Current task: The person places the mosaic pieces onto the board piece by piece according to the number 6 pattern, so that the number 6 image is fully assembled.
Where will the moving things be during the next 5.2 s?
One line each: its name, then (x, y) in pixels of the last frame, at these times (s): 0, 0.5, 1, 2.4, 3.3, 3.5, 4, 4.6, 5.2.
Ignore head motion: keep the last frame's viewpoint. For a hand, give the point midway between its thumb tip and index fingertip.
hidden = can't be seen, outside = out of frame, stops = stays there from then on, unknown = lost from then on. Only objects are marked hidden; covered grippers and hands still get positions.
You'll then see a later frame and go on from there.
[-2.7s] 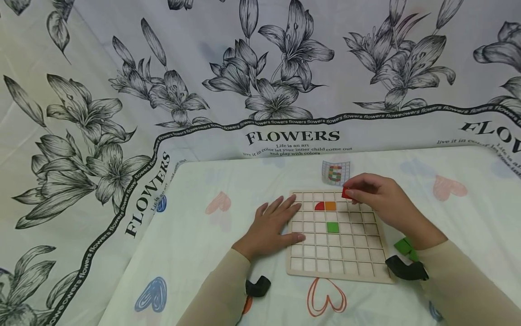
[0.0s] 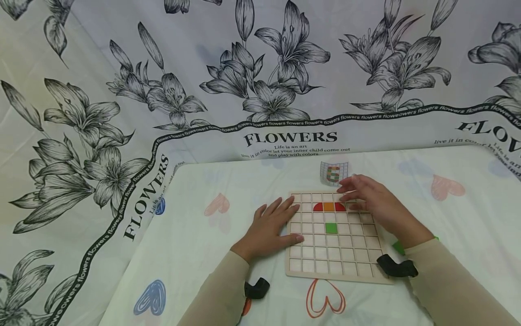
orange square mosaic piece: (405, 227) (405, 227) (405, 227) (405, 227) (404, 226) (405, 226) (405, 224) (403, 221) (399, 217)
right hand: (341, 181) (351, 173) (365, 174) (399, 207) (398, 221) (398, 224) (397, 225) (396, 221) (395, 215)

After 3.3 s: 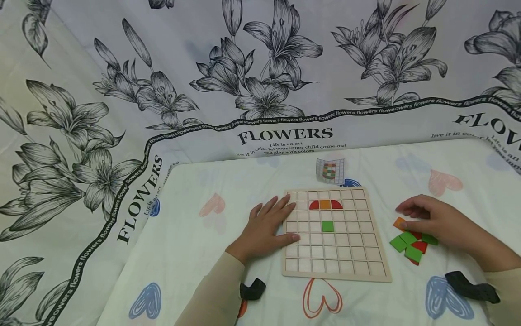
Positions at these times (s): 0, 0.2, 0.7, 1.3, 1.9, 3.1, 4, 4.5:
orange square mosaic piece: (401, 224) (401, 223) (401, 221) (399, 218) (395, 215) (361, 198) (320, 207) (314, 214)
right hand: (395, 218) (395, 222) (394, 222) (392, 218) (391, 212) (358, 198) (315, 204) (313, 213)

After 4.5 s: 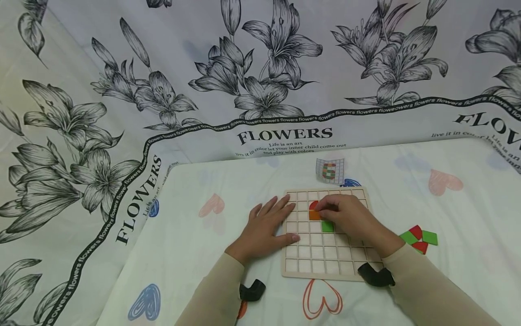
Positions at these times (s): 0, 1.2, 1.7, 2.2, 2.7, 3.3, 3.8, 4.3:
right hand: (313, 214) (308, 204) (314, 191) (327, 183) (344, 185) (381, 196) (394, 215) (399, 243)

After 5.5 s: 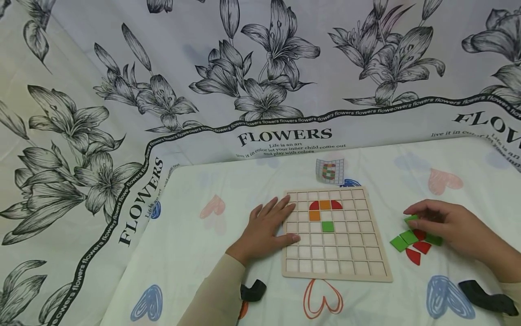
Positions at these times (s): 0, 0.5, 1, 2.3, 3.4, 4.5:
green square mosaic piece: (412, 222) (407, 215) (403, 221) (382, 225) (321, 202) (315, 228)
right hand: (406, 221) (403, 217) (401, 220) (378, 226) (315, 203) (311, 224)

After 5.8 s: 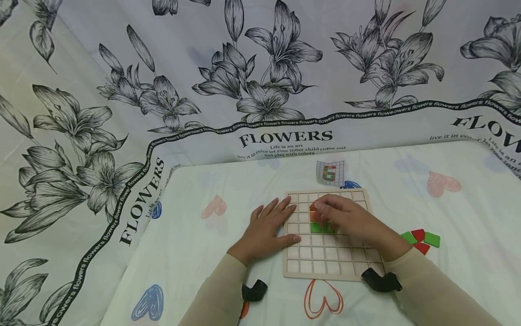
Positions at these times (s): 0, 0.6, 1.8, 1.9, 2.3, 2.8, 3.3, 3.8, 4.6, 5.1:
green square mosaic piece: (409, 237) (409, 237) (409, 237) (409, 237) (409, 237) (409, 237) (409, 237) (409, 230) (414, 220) (417, 216)
right hand: (310, 210) (316, 195) (368, 182) (374, 182) (392, 191) (406, 206) (401, 229) (404, 232) (411, 220) (413, 216)

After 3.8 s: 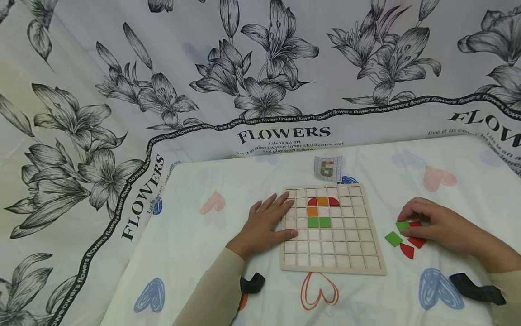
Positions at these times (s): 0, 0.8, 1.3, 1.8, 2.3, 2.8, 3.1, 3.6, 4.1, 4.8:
green square mosaic piece: (403, 225) (409, 216) (412, 212) (412, 210) (388, 211) (351, 209) (331, 211) (315, 230) (315, 235) (315, 235)
right hand: (399, 227) (406, 216) (409, 211) (409, 208) (387, 209) (346, 207) (325, 210) (310, 229) (308, 232) (306, 232)

